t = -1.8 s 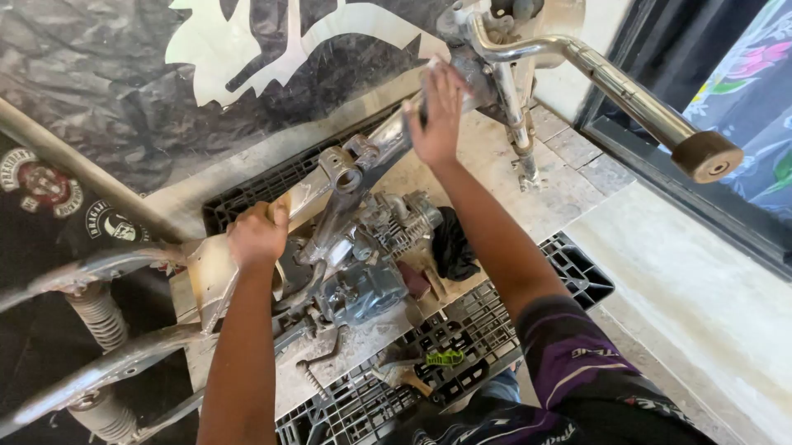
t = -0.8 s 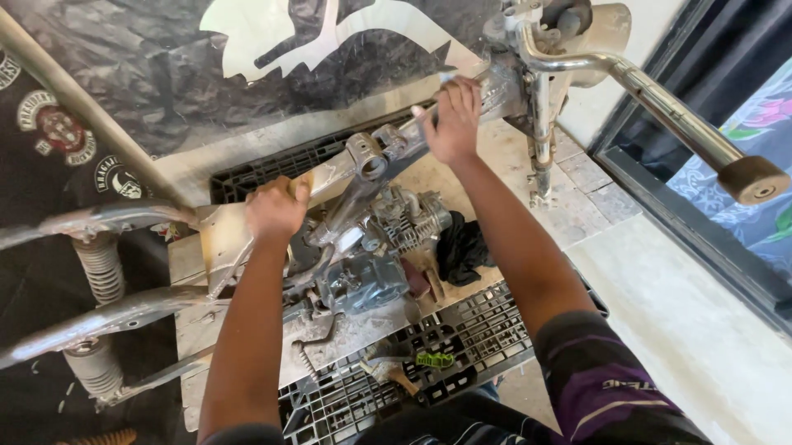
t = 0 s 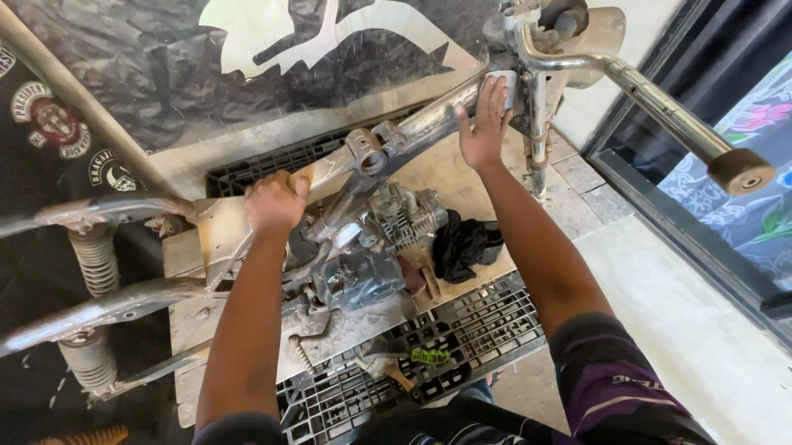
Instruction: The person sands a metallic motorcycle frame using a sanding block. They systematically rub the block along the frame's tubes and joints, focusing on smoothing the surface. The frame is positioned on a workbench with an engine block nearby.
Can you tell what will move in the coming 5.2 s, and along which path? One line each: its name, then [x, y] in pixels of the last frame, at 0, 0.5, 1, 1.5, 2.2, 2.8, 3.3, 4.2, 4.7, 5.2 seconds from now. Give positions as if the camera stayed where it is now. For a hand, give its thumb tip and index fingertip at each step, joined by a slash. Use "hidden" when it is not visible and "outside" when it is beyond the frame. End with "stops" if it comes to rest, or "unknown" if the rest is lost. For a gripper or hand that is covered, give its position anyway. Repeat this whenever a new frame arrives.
small white sanding block: [501, 87] [497, 87] [480, 93] [484, 91] [473, 99] [495, 95] [490, 94] [492, 93] [494, 92] [485, 95]
left hand: [301, 176]/[287, 185] [299, 177]/[286, 187] [298, 177]/[285, 186] [297, 178]/[285, 187] [298, 178]/[285, 187] [363, 168]/[339, 149] [380, 156]/[344, 131] stops
right hand: [456, 108]/[489, 77] [452, 106]/[485, 76] [442, 111]/[473, 83] [439, 108]/[476, 80] [433, 118]/[467, 87] [451, 102]/[487, 83] [463, 95]/[504, 83] [487, 86]/[519, 92] [446, 100]/[486, 82] [446, 104]/[480, 86]

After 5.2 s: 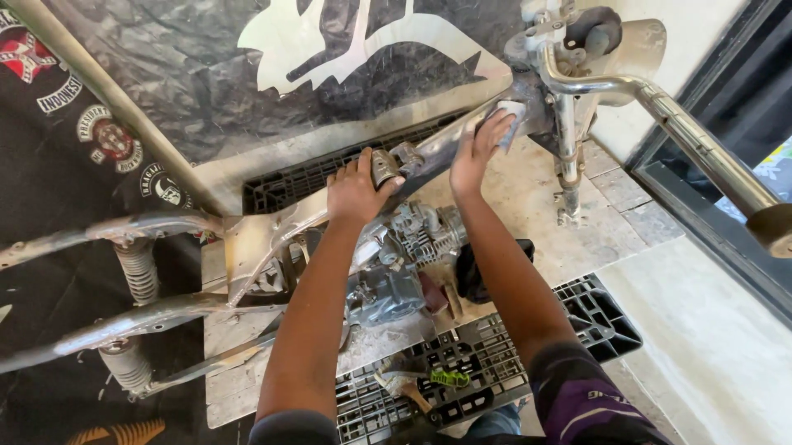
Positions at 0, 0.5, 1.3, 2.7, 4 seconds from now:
small white sanding block: [510, 117] [441, 172] [409, 196] [405, 147] [335, 186]
left hand: [400, 182]/[366, 152] [400, 179]/[368, 148] [398, 176]/[367, 146] [313, 243]/[295, 199] [293, 247]/[277, 205]
right hand: [468, 126]/[505, 108] [387, 196]/[432, 169] [371, 244]/[393, 197] [427, 161]/[413, 160] [346, 215]/[335, 207]

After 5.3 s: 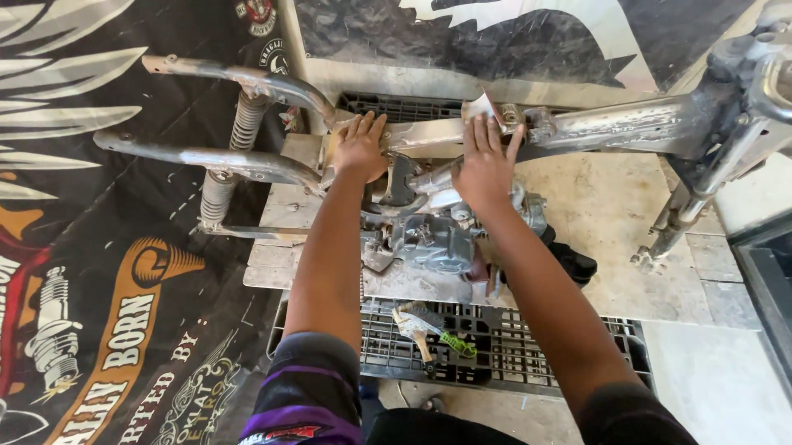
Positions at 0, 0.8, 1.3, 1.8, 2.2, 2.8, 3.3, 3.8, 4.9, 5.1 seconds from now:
small white sanding block: [483, 111] [420, 118] [393, 126] [483, 109] [447, 114] [356, 140] [336, 112] [346, 112] [352, 138] [344, 148]
left hand: [385, 160]/[383, 119] [385, 162]/[383, 116] [349, 176]/[325, 142] [350, 180]/[314, 172] [350, 182]/[313, 173] [347, 178]/[313, 169] [340, 183]/[308, 174] [289, 153]/[278, 166] [277, 151]/[271, 159] [275, 150]/[269, 159]
right hand: [459, 161]/[467, 122] [440, 171]/[451, 129] [389, 181]/[387, 140] [465, 159]/[474, 118] [434, 169]/[443, 125] [353, 175]/[347, 153] [331, 125]/[333, 114] [350, 127]/[349, 131] [346, 169]/[338, 165] [336, 166]/[325, 157]

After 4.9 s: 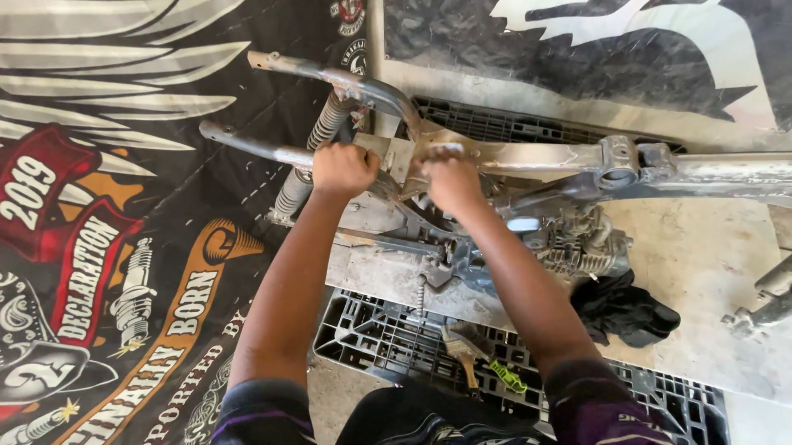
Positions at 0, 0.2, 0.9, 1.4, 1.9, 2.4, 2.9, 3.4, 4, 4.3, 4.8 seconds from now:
small white sanding block: [443, 151] [441, 163] [433, 166] [424, 173] [420, 125] [420, 152] [450, 160] [545, 145] [475, 135] [483, 136] [425, 117]
right hand: [432, 181]/[424, 176] [430, 180]/[421, 170] [431, 194]/[423, 178] [409, 199]/[406, 196] [426, 141]/[426, 145] [424, 175]/[411, 169] [447, 173]/[435, 172] [541, 158]/[537, 152] [469, 160]/[463, 144] [490, 170]/[480, 154] [429, 136]/[430, 138]

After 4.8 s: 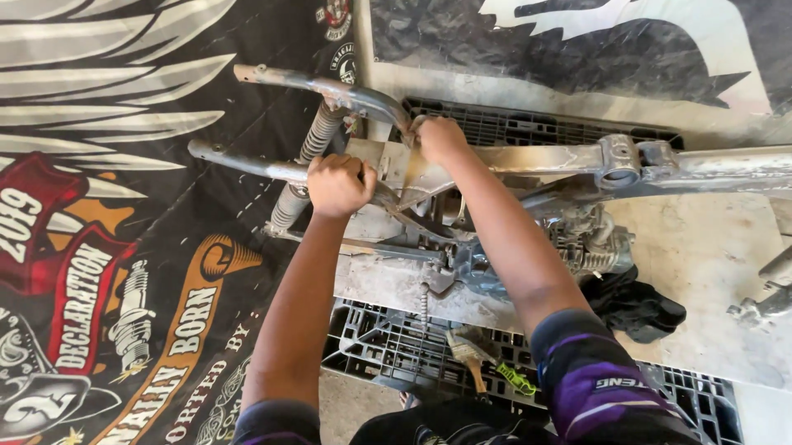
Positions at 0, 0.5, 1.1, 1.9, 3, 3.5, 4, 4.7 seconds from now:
small white sanding block: [420, 124] [485, 155] [515, 145] [499, 161] [455, 222] hidden hidden [446, 217]
right hand: [424, 142]/[426, 145] [486, 176]/[477, 174] [508, 172]/[504, 163] [498, 183]/[488, 174] [468, 247]/[456, 230] [456, 207]/[451, 192] [457, 199]/[450, 181] [451, 240]/[441, 220]

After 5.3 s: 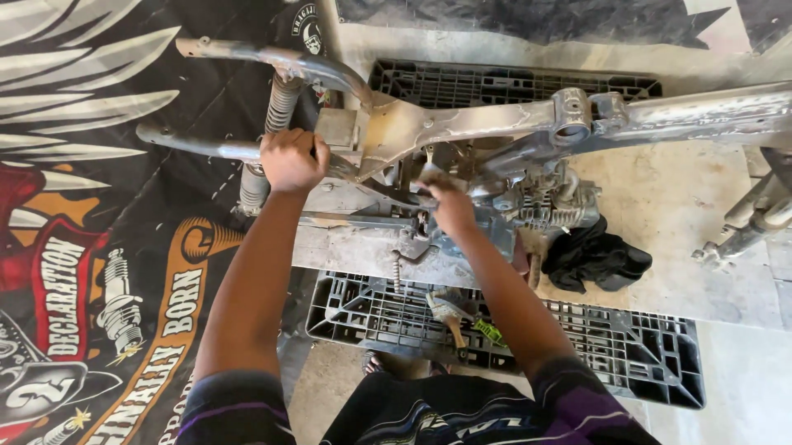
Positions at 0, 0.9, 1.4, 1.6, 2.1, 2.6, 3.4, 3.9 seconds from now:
right hand: [435, 211]/[427, 190] [431, 181]/[428, 151] [427, 149]/[431, 154] [436, 213]/[422, 192] [432, 210]/[420, 195] [437, 169]/[438, 170] [450, 158]/[448, 147] [435, 159]/[428, 141]

